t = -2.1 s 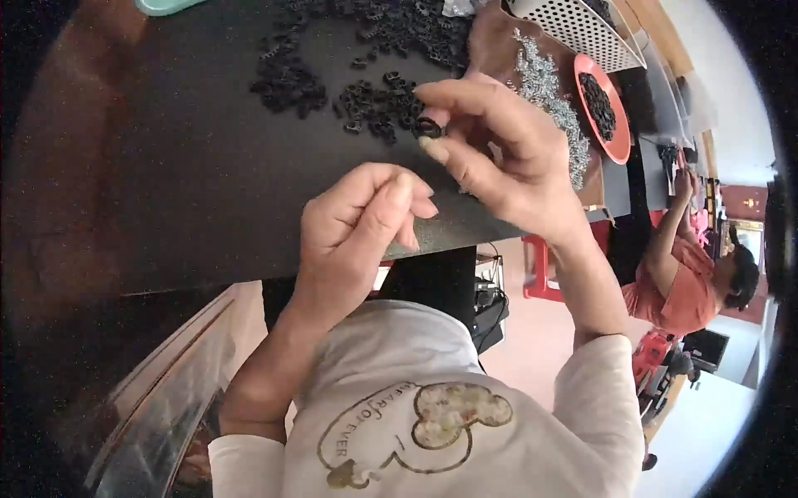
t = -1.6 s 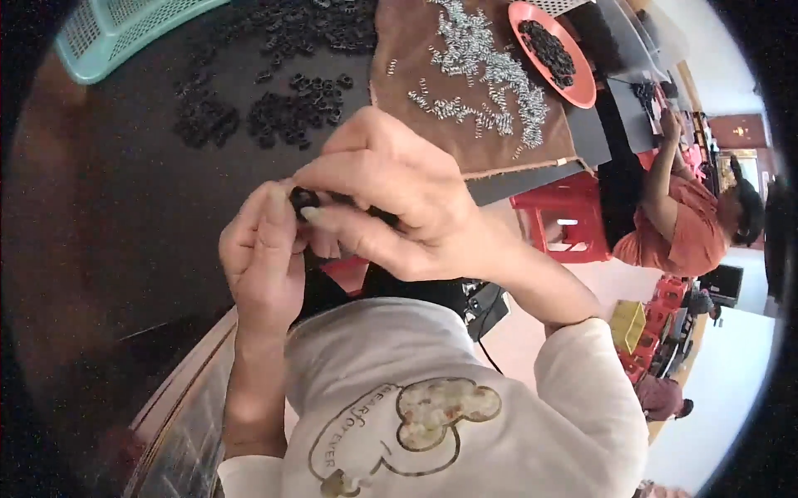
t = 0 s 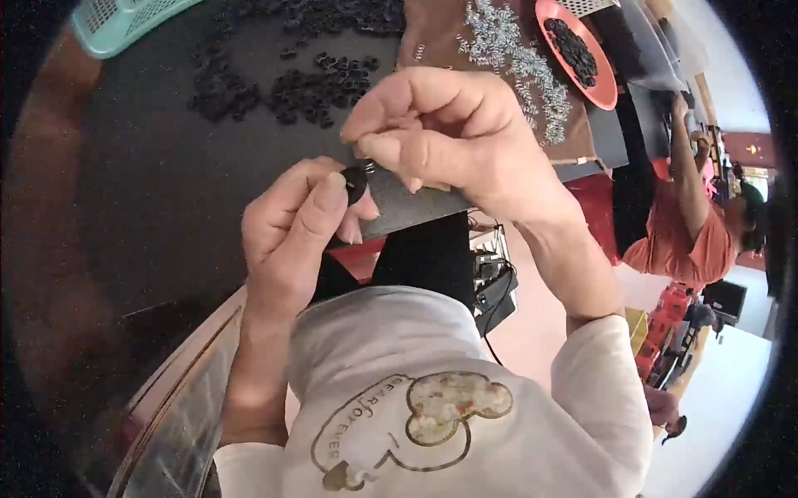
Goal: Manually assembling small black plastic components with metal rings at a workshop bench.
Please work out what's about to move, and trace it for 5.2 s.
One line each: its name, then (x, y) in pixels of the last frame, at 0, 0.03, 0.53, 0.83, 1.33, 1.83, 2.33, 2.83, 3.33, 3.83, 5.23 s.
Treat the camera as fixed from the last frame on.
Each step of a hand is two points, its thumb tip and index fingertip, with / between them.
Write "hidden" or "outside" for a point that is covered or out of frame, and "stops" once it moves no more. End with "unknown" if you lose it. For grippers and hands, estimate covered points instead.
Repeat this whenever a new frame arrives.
black plastic housing: (354, 184) (353, 183) (330, 175) (352, 177) (332, 163) (346, 169) (349, 177) (347, 176) (342, 182) (361, 185) (352, 189)
small black plastic insert: hidden hidden hidden hidden hidden hidden hidden hidden (363, 144) (370, 174) (361, 179)
left hand: (327, 181)/(354, 204) (326, 181)/(353, 205) (302, 165)/(340, 182) (330, 170)/(357, 197) (309, 171)/(342, 177) (323, 169)/(349, 184) (328, 176)/(352, 188) (322, 178)/(349, 190) (315, 174)/(346, 188) (332, 181)/(360, 195) (330, 179)/(358, 184)
right hand: (382, 140)/(363, 136) (375, 145)/(357, 143) (357, 182)/(326, 164) (366, 182)/(345, 154) (331, 101)/(329, 96) (305, 53)/(293, 46) (305, 52)/(282, 42) (289, 63)/(294, 51) (380, 144)/(368, 134) (389, 167)/(358, 146) (374, 187)/(333, 135)

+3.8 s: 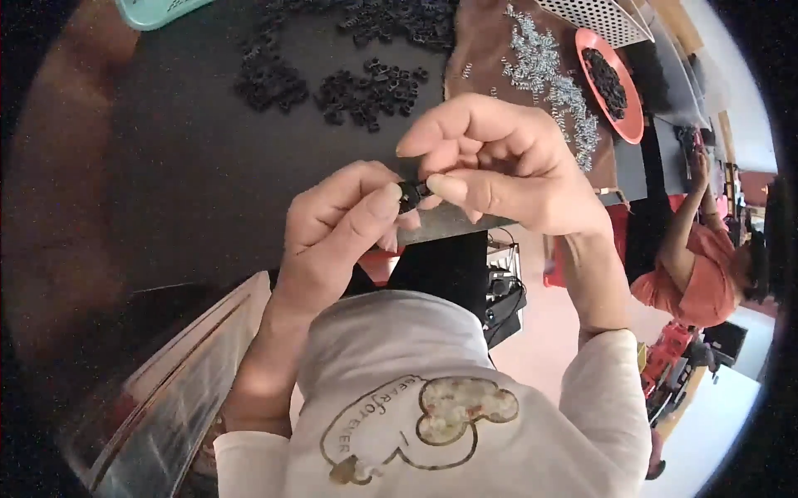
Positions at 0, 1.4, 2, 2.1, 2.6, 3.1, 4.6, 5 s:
small black plastic insert: (423, 189) (412, 193) (410, 183) (419, 175) (415, 183) (412, 186) (401, 169) (387, 182)
left hand: (379, 189)/(403, 206) (379, 188)/(403, 195) (376, 179)/(394, 209) (376, 179)/(394, 207) (379, 183)/(396, 209) (381, 189)/(400, 198) (378, 185)/(397, 200) (393, 208)/(410, 196)
right hand: (441, 185)/(414, 160) (424, 202)/(389, 145) (425, 184)/(421, 181) (432, 178)/(428, 176) (436, 185)/(424, 179) (438, 197)/(411, 175) (409, 173)/(403, 171) (403, 196)/(405, 193)

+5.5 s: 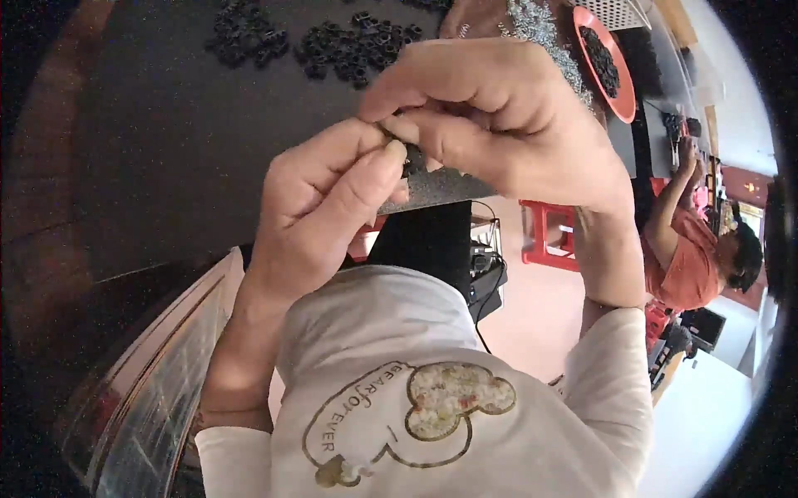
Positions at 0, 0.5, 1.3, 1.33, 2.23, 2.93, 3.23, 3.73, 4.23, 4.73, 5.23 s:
black plastic housing: (410, 159) (382, 146) (382, 147) (382, 147) (384, 161) (390, 157) (390, 154) (367, 154) (375, 160) (390, 146) (404, 148)
small black plastic insert: (387, 132) (411, 123) (401, 131) (401, 131) (398, 146) (398, 141) (394, 133) hidden hidden hidden hidden
left hand: (382, 161)/(396, 182) (352, 133)/(382, 157) (346, 131)/(381, 155) (347, 132)/(380, 155) (360, 139)/(383, 171) (370, 143)/(388, 177) (373, 140)/(390, 171) (355, 137)/(376, 130) (349, 153)/(372, 162) (344, 146)/(365, 133) (381, 147)/(407, 143)
right hand: (397, 133)/(373, 120) (427, 117)/(417, 99) (421, 131)/(409, 112) (423, 133)/(409, 113) (425, 148)/(397, 111) (426, 155)/(389, 120) (426, 153)/(385, 113) (413, 131)/(404, 153) (415, 159)/(423, 166) (401, 200)/(430, 139) (406, 181)/(429, 122)

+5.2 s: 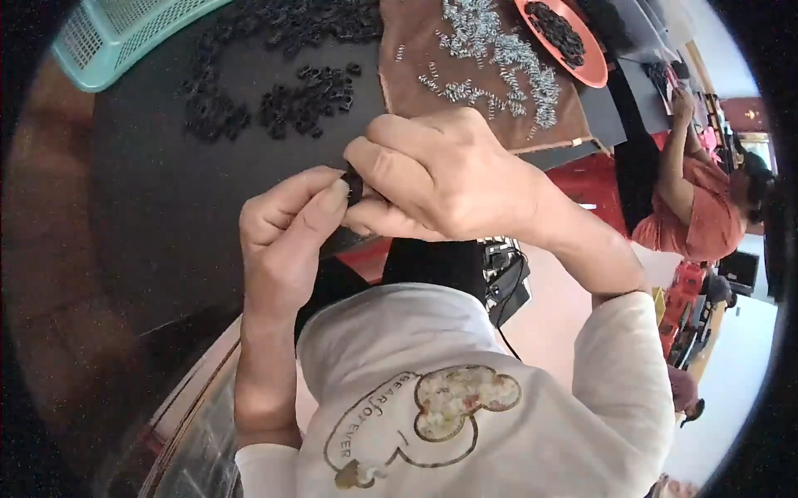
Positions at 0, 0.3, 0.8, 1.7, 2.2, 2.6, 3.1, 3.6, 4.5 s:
black plastic housing: (353, 188) (348, 185) (333, 189) (477, 88) hidden hidden hidden hidden hidden
pile of black plastic parts: (272, 68) (272, 68) (272, 68) (272, 68) (272, 68) (272, 68) (282, 51) (267, 86) (284, 90)
left hand: (331, 193)/(357, 181) (322, 197)/(338, 173) (309, 188)/(329, 172) (324, 189)/(364, 192) (325, 188)/(366, 197) (334, 183)/(370, 196) (355, 196)/(378, 205) stops
right hand: (363, 215)/(367, 160) (360, 214)/(367, 162) (345, 210)/(354, 173) (440, 139)/(456, 95) (582, 41)/(582, 57) (374, 47)/(360, 23) (185, 133)/(182, 93) (216, 118)/(203, 88) (249, 46)/(235, 30)

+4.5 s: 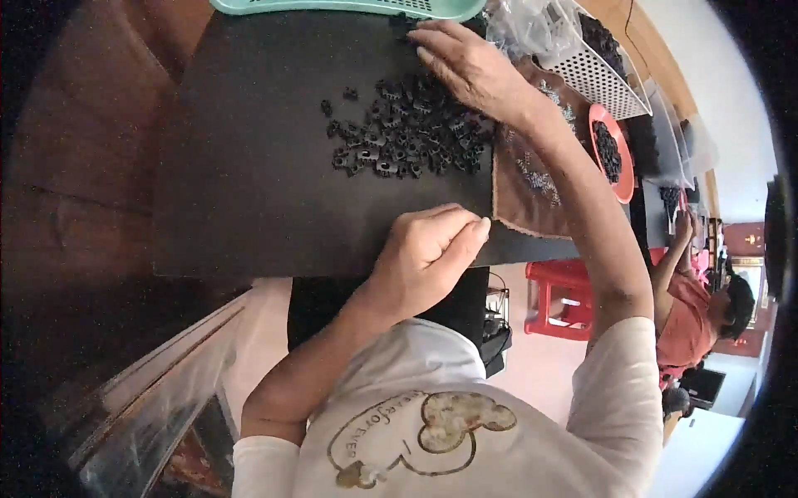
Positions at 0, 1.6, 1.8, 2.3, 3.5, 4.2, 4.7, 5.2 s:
left hand: (477, 231)/(477, 242) (488, 244)/(455, 266) (487, 247)/(465, 275) (479, 274)/(459, 286) (459, 207)/(468, 214) (461, 221)/(468, 227) (460, 223)/(467, 231) unknown
right hand: (424, 72)/(414, 49) (481, 155)/(467, 131) (450, 130)/(429, 110) (465, 161)/(464, 146) (489, 242)/(501, 186) (565, 195)/(566, 190) (564, 172)/(566, 164) (562, 168)/(569, 162)

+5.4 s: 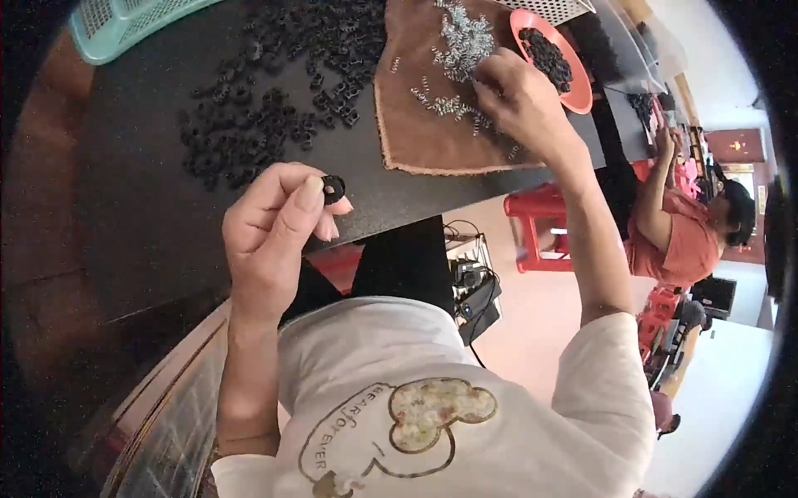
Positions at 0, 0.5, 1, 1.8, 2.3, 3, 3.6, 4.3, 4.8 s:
black plastic housing: (332, 189) (326, 183) (302, 164) (282, 162) (281, 162) (296, 167) (303, 181) (311, 180) (312, 178)
left hand: (310, 184)/(331, 189) (304, 180)/(326, 185) (271, 166)/(302, 162) (247, 163)/(286, 167) (245, 165)/(282, 164) (264, 169)/(293, 168) (277, 176)/(304, 182) (280, 177)/(311, 183) (282, 178)/(311, 181)
right hand: (479, 88)/(487, 77) (470, 99)/(454, 77) (327, 156)/(328, 151) (313, 120)/(304, 118) (311, 140)/(308, 139) (321, 178)/(295, 136) (344, 78)/(338, 68) (317, 80)/(310, 66) (316, 85)/(315, 73)

